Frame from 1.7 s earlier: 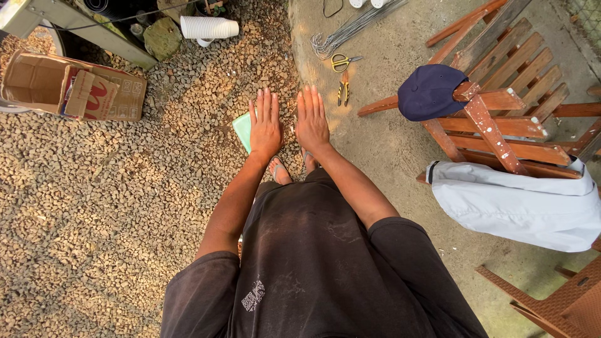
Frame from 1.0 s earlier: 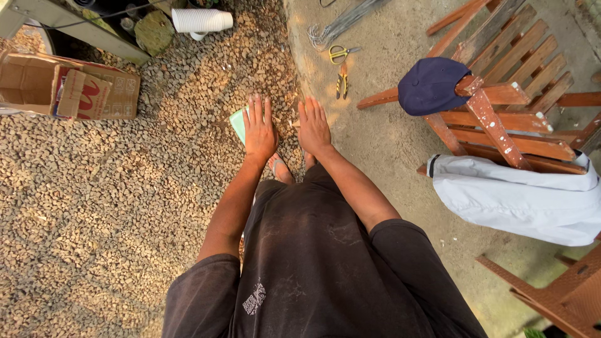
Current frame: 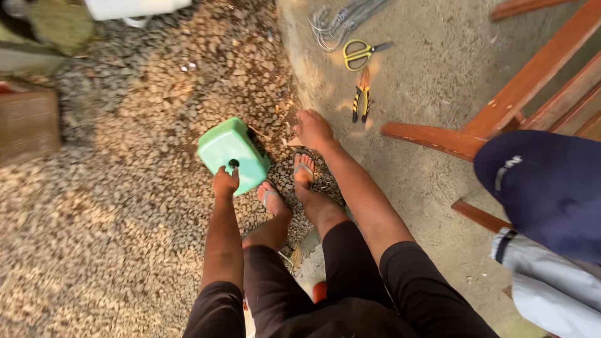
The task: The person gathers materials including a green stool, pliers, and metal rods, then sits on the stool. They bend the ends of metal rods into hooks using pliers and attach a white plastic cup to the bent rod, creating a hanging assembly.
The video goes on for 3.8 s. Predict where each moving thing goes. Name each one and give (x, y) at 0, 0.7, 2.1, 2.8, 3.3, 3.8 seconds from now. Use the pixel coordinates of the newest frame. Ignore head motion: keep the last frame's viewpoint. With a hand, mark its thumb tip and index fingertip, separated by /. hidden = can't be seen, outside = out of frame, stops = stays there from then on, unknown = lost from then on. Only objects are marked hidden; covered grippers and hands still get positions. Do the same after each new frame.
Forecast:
green plastic stool: (232, 155) (236, 156) outside outside outside outside
yellow and black pliers: (362, 96) (369, 94) (389, 56) outside outside outside
yellow-handled scissors: (362, 54) (362, 54) hidden outside outside outside
left hand: (246, 149)/(223, 147) (269, 147)/(238, 156) (258, 56)/(220, 18) outside outside outside
right hand: (288, 119)/(291, 102) (363, 84)/(377, 89) (356, 69)/(375, 74) outside outside outside

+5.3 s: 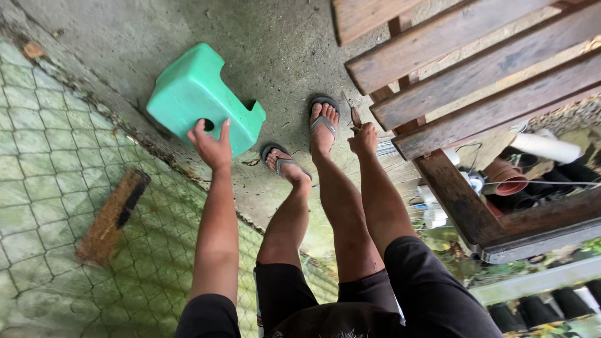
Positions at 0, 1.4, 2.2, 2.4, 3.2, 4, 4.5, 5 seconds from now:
green plastic stool: (204, 101) (254, 161) stops
yellow and black pliers: (356, 120) (344, 140) stops
wooden slatted armchair: (479, 94) outside outside outside outside outside stops
right hand: (345, 135)/(365, 122) (527, 155)/(529, 171) (550, 167)/(555, 186) (551, 162)/(555, 183) (355, 257)/(340, 259) (401, 303)/(390, 301) outside outside

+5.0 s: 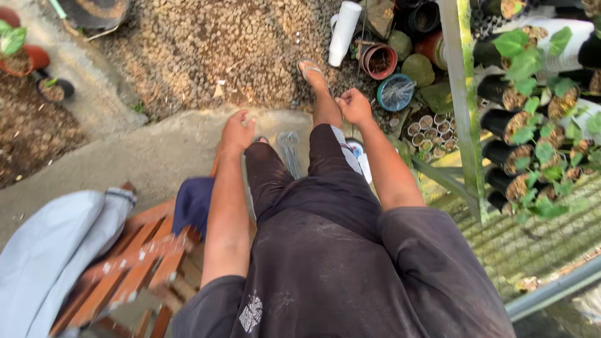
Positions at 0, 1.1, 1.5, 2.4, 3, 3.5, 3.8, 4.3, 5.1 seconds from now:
stack of white plastic cups: (344, 33) (347, 26) (345, 25) outside (179, 154) outside outside outside outside
single white plastic cup: (334, 23) (337, 9) (333, 4) (220, 63) (239, 212) outside outside outside hidden
left hand: (257, 111)/(248, 100) (343, 9)/outside (338, 5)/outside (225, 72)/(222, 71) (250, 194)/(248, 194) (271, 321)/(271, 319) outside/(300, 337) (306, 331)/(308, 329) outside
right hand: (328, 93)/(339, 90) (326, 24)/(358, 23) (325, 29)/(360, 21) outside (227, 175)/(217, 175) (161, 334)/(178, 324) outside outside outside

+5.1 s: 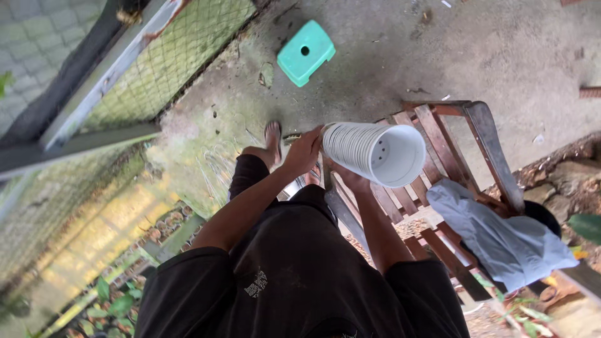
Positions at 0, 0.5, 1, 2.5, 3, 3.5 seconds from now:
stack of white plastic cups: (374, 152) (292, 137) (320, 117) (386, 69) (391, 66) (391, 69)
left hand: (320, 137)/(323, 125) (313, 112)/(322, 133) (331, 97)/(334, 116) (388, 62)/(385, 75) (398, 57)/(378, 72) (414, 17)/(406, 17)
right hand: (331, 162)/(335, 148) (298, 141)/(325, 127) (308, 153)/(330, 153) (294, 203)/(299, 209) (290, 159)/(291, 162) (251, 126)/(249, 128)

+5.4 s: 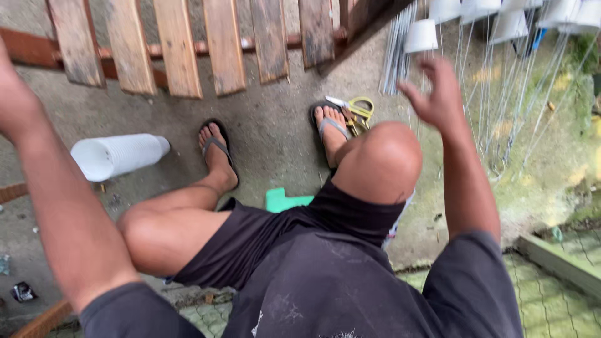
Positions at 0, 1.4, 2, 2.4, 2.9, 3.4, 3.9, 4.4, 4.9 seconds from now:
bundle of metal rods: (396, 52) (396, 52) (396, 52) (396, 52) (396, 52) (396, 52) (396, 52) (397, 23) (399, 30)
white cup with wire hanger: (422, 37) (422, 37) (414, 114) (454, 135) (525, 108) (518, 108) stops

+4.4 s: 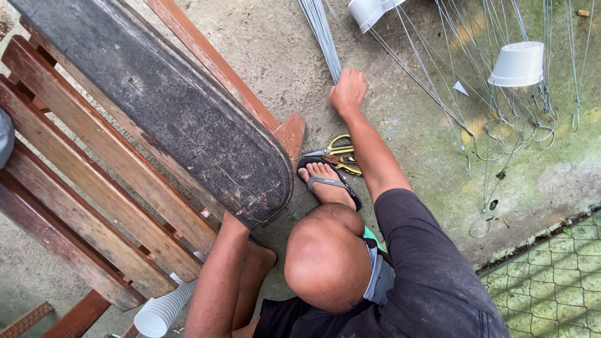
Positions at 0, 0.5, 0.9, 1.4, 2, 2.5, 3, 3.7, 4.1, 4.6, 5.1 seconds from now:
bundle of metal rods: (322, 39) (328, 43) (328, 52) (357, 56) (548, 281) outside outside (208, 305) (223, 274) (240, 263) (239, 268)
left hand: (275, 168)/(268, 151) (277, 166)/(267, 147) (277, 162)/(263, 141) (255, 133)/(251, 125) (424, 184)/(416, 124) unknown
right hand: (334, 84)/(344, 72) (333, 84)/(354, 68) (336, 80)/(337, 77) (377, 76)/(395, 78) outside (546, 319)/(564, 310) (230, 213)/(211, 218) (230, 219)/(221, 226) (269, 186)/(263, 185) (286, 175)/(280, 168) (277, 190)/(274, 186)

